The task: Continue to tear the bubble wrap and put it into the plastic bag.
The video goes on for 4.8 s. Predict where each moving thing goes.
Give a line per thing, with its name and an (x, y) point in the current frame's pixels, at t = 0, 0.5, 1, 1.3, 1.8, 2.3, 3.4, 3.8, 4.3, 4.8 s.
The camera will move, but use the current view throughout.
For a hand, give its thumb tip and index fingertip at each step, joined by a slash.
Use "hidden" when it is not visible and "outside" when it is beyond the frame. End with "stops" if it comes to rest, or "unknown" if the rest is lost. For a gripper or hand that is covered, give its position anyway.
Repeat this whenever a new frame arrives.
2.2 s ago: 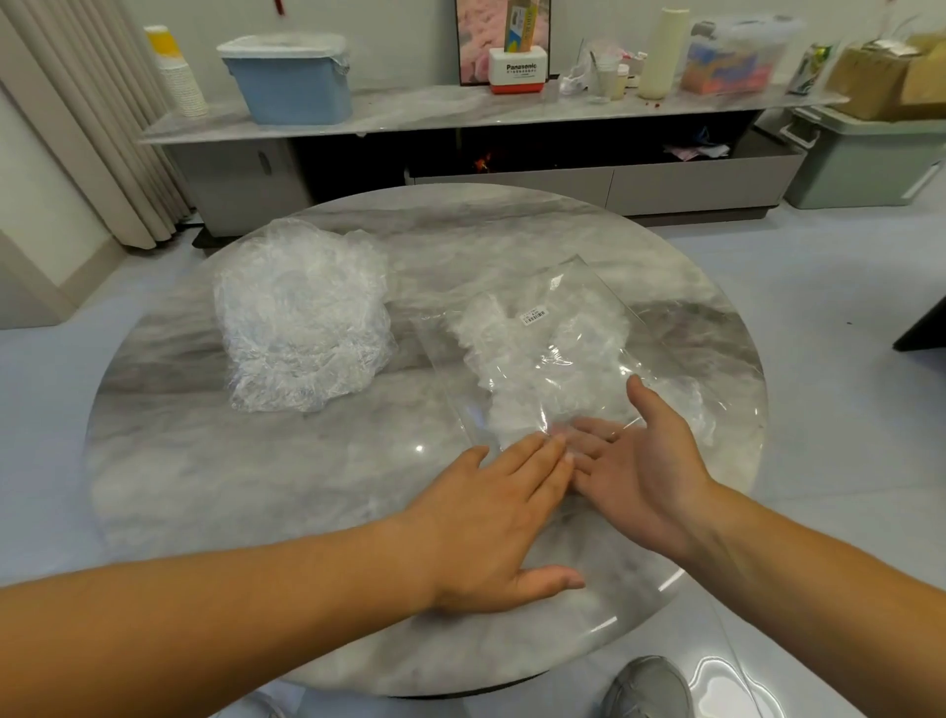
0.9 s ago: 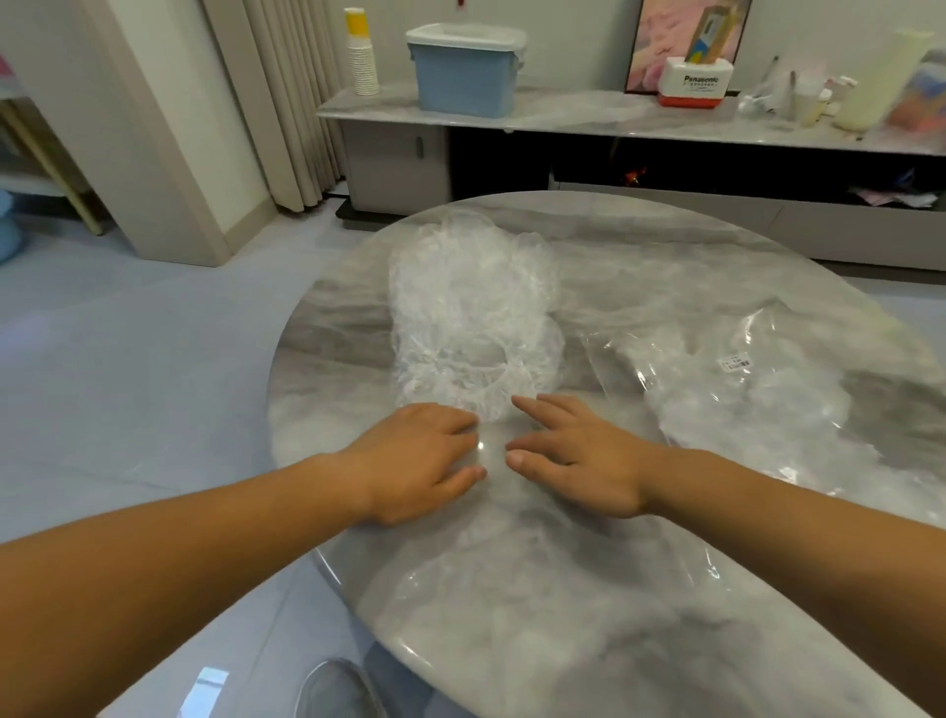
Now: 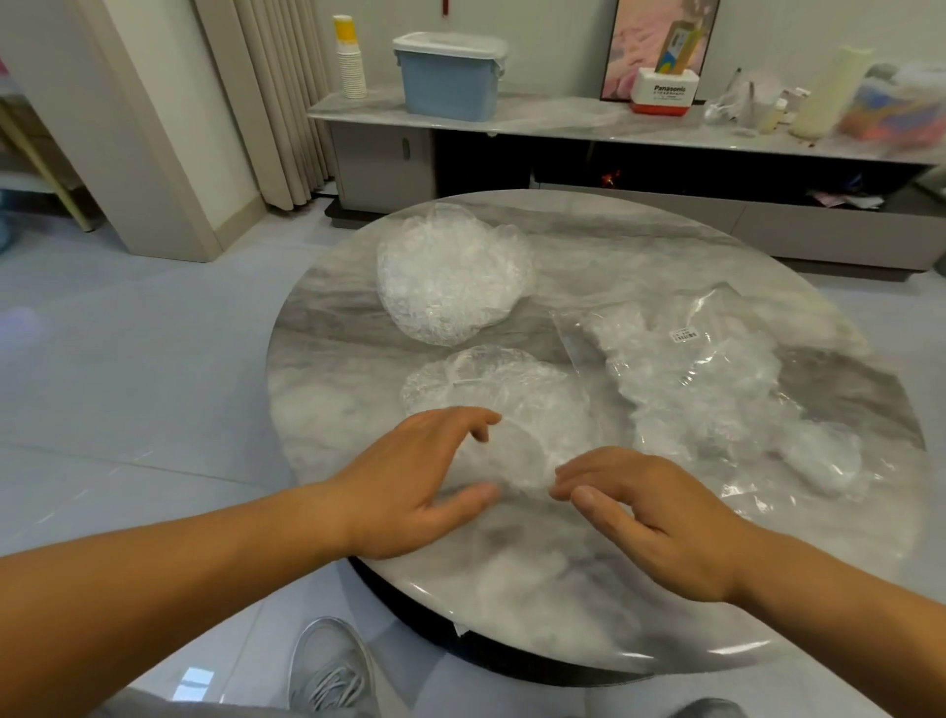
clear elastic plastic cap: (510, 429) (502, 485) (512, 454) (519, 458) (521, 470) (517, 469) (506, 492) (510, 494) (494, 501) (489, 497)
clear elastic plastic cap: (495, 400) (449, 376) (427, 371) stops
left hand: (494, 488)/(500, 422) (457, 399)/(436, 370) (527, 487)/(519, 443) (509, 525)/(494, 501) (515, 476)/(499, 482) (499, 474)/(489, 391) (507, 455)/(473, 466) (508, 481)/(467, 428) (502, 486)/(457, 451) (496, 467)/(479, 460)
right hand: (574, 486)/(561, 509) (573, 510)/(603, 553) (582, 477)/(593, 511) (577, 479)/(579, 515) (534, 491)/(550, 463) (539, 482)/(555, 427) (546, 517)/(565, 531) (543, 517)/(547, 517) (523, 558)/(513, 534) (513, 563)/(492, 519)

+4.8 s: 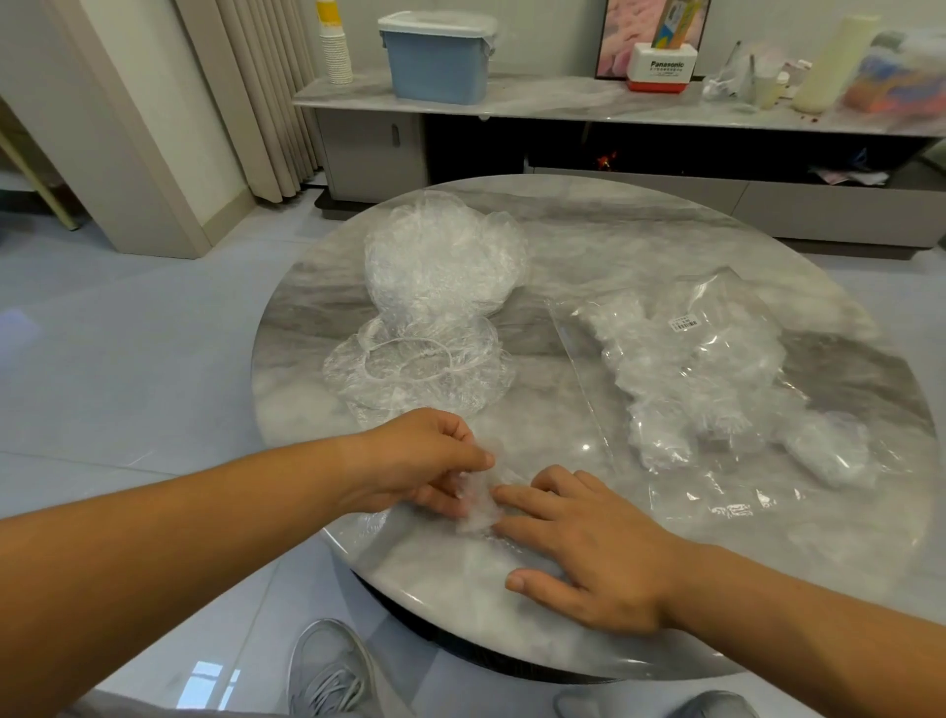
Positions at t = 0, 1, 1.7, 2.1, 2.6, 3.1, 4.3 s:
clear elastic plastic cap: (482, 500) (556, 522) (518, 498) (510, 491) (572, 446) (815, 442) (725, 445)
left hand: (490, 469)/(471, 462) (546, 483)/(531, 478) (523, 464)/(507, 420) (517, 477)/(491, 440) (568, 433)/(559, 431) (710, 440)/(693, 449) (718, 572)/(711, 470)
right hand: (508, 570)/(486, 522) (556, 497)/(576, 465) (522, 528)/(492, 483) (510, 576)/(492, 511) (584, 436)/(604, 403) (817, 380)/(784, 420) (800, 401)/(741, 436)

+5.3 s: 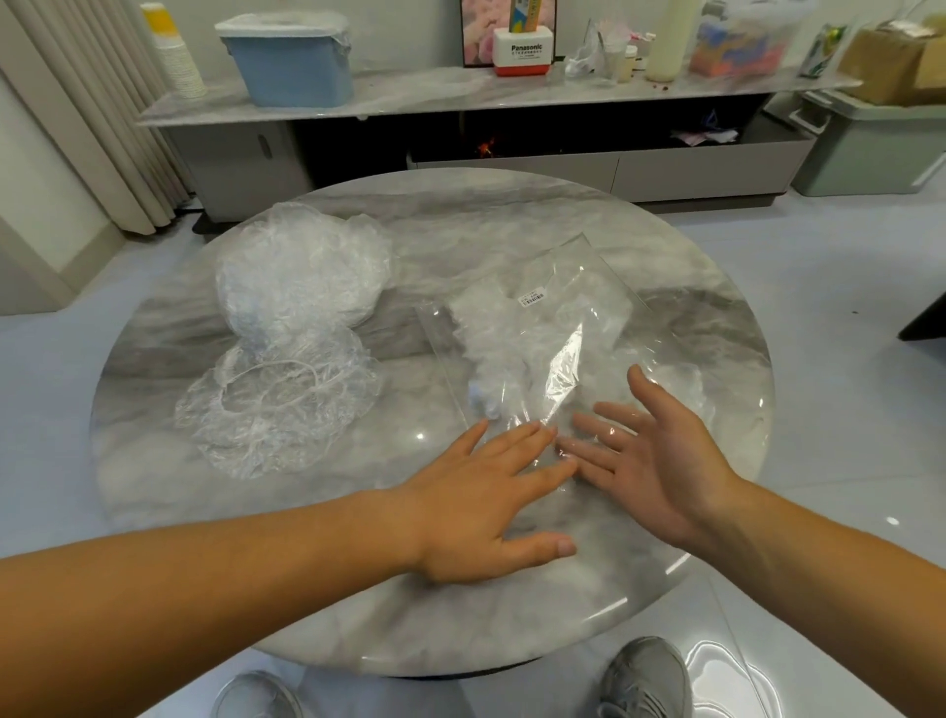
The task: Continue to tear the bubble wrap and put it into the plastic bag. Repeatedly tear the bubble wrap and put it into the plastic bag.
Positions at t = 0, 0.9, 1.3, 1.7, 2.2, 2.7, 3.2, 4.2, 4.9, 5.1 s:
clear elastic plastic cap: (279, 398) (276, 396) (279, 403) (351, 470) (377, 481) (384, 477) (393, 479) (399, 500) (386, 506) (378, 503)
left hand: (567, 541)/(577, 454) (284, 471)/(292, 442) (252, 441)/(265, 403) (376, 601)/(386, 522) (346, 541)/(366, 497) (340, 508)/(335, 491) (334, 493)/(332, 397) (358, 497)/(360, 486) (367, 519)/(373, 493) (346, 488)/(345, 486)
right hand: (624, 369)/(588, 401) (385, 475)/(430, 469) (390, 441)/(437, 452) (404, 469)/(423, 490) (404, 574)/(405, 566) (401, 485)/(434, 518) (412, 503)/(411, 487) (409, 504)/(448, 525) (386, 555)/(396, 534) (388, 555)/(392, 534)

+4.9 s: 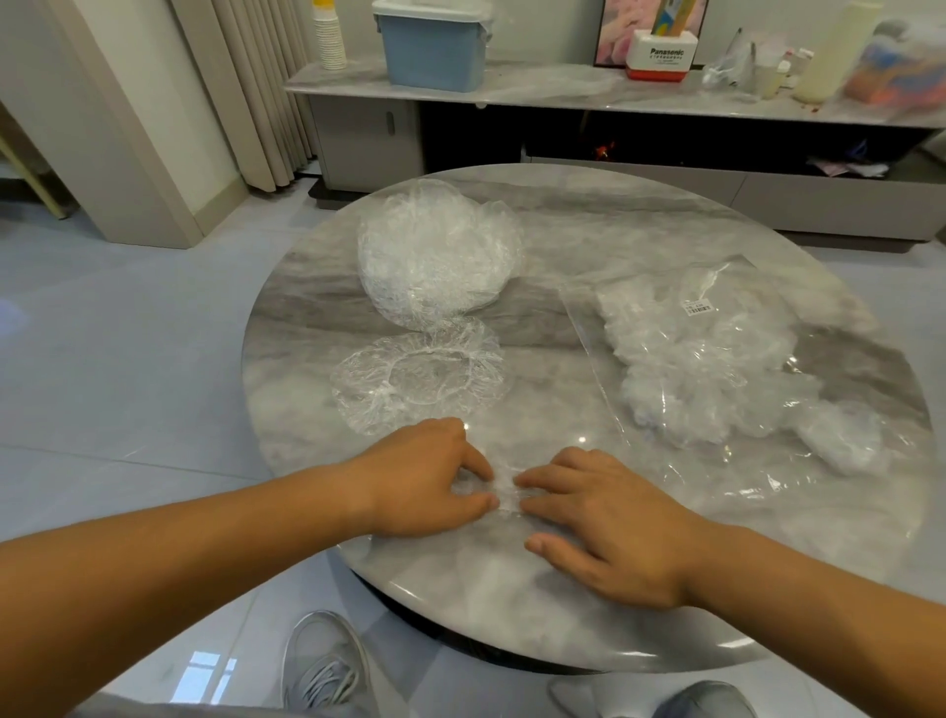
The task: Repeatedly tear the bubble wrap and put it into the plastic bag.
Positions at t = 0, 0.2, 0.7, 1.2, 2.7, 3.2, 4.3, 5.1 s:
clear elastic plastic cap: (504, 489) (495, 484) (472, 482) (520, 487) (521, 473) (511, 487) (798, 490) (754, 429)
left hand: (502, 497)/(499, 473) (481, 463)/(476, 461) (463, 457)/(446, 465) (498, 463)/(512, 449) (520, 506)/(526, 425) (530, 476)/(498, 442) (733, 543)/(717, 489) (738, 569)/(734, 455)
right hand: (527, 536)/(520, 518) (528, 536)/(516, 517) (523, 557)/(495, 508) (532, 572)/(494, 518) (540, 524)/(519, 472) (528, 562)/(503, 506) (835, 419)/(784, 496) (836, 390)/(744, 422)

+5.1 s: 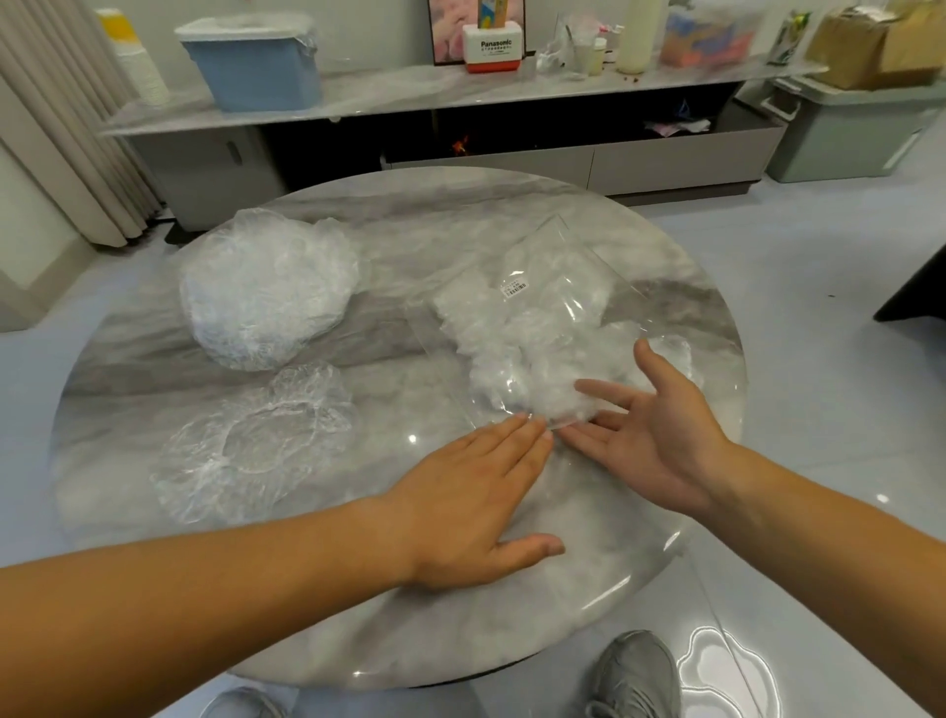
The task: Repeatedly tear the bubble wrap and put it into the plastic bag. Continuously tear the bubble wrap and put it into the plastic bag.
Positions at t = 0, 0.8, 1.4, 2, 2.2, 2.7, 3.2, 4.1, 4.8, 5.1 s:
clear elastic plastic cap: (569, 397) (566, 400) (569, 420) stops
clear elastic plastic cap: (257, 443) (257, 443) (253, 434) (315, 448) (346, 458) (365, 473) (374, 480) (371, 476) (361, 497) (358, 497)
left hand: (559, 539)/(553, 427) (546, 548)/(554, 444) (316, 512)/(315, 507) (275, 596)/(297, 511) (305, 614)/(330, 521) (318, 560)/(336, 489) (319, 515)/(310, 482) (328, 510)/(314, 426) (311, 484)/(300, 495) (309, 469)/(251, 479)
right hand: (626, 344)/(569, 391) (628, 381)/(586, 419) (384, 436)/(381, 488) (314, 531)/(360, 531) (336, 540)/(370, 546) (347, 496)/(399, 511) (375, 497)/(375, 499) (353, 485)/(365, 398) (371, 523)/(398, 528) (371, 527)/(422, 531)

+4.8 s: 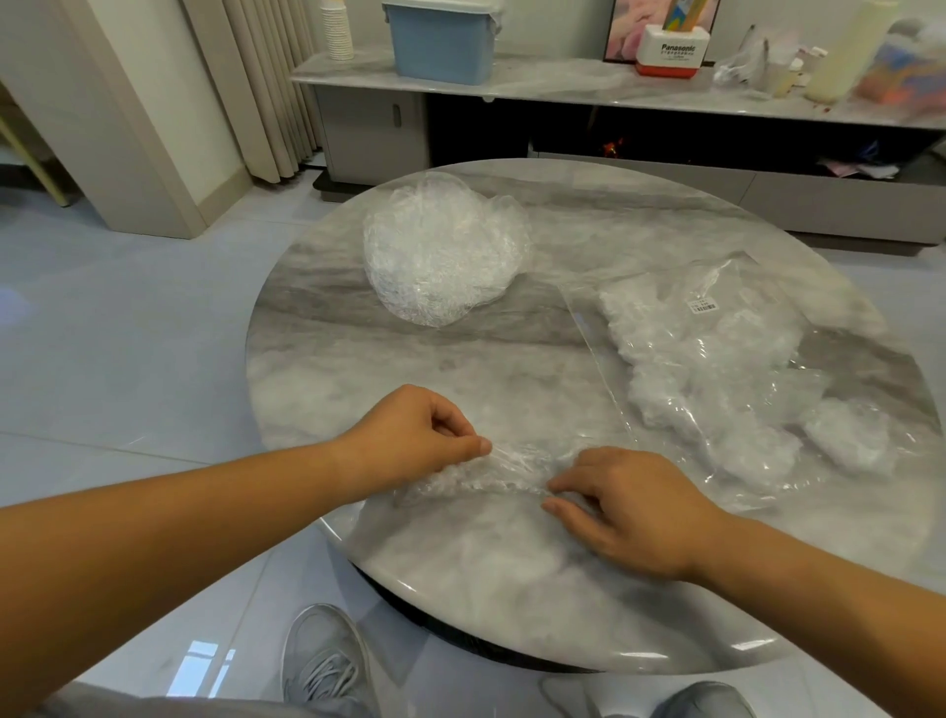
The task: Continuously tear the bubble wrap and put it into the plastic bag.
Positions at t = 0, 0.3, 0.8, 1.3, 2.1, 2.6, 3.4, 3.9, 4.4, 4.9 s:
clear elastic plastic cap: (503, 469) (500, 468) (502, 469) (472, 474) (519, 480) (565, 493) (501, 477) (504, 476) (659, 435) (878, 508)
left hand: (489, 445)/(474, 453) (485, 431)/(427, 425) (507, 462)/(462, 419) (472, 447)/(432, 444) (510, 454)/(518, 457) (542, 467)/(526, 455) (509, 436)/(488, 402) (513, 466)/(494, 455) (661, 405)/(640, 401) (815, 550)/(787, 493)
right hand: (551, 499)/(556, 510) (553, 503)/(590, 521) (539, 484)/(523, 459) (528, 540)/(508, 489) (548, 545)/(527, 494) (557, 473)/(579, 453) (508, 558)/(487, 479) (529, 574)/(500, 509) (700, 404)/(653, 424) (933, 419)/(844, 505)

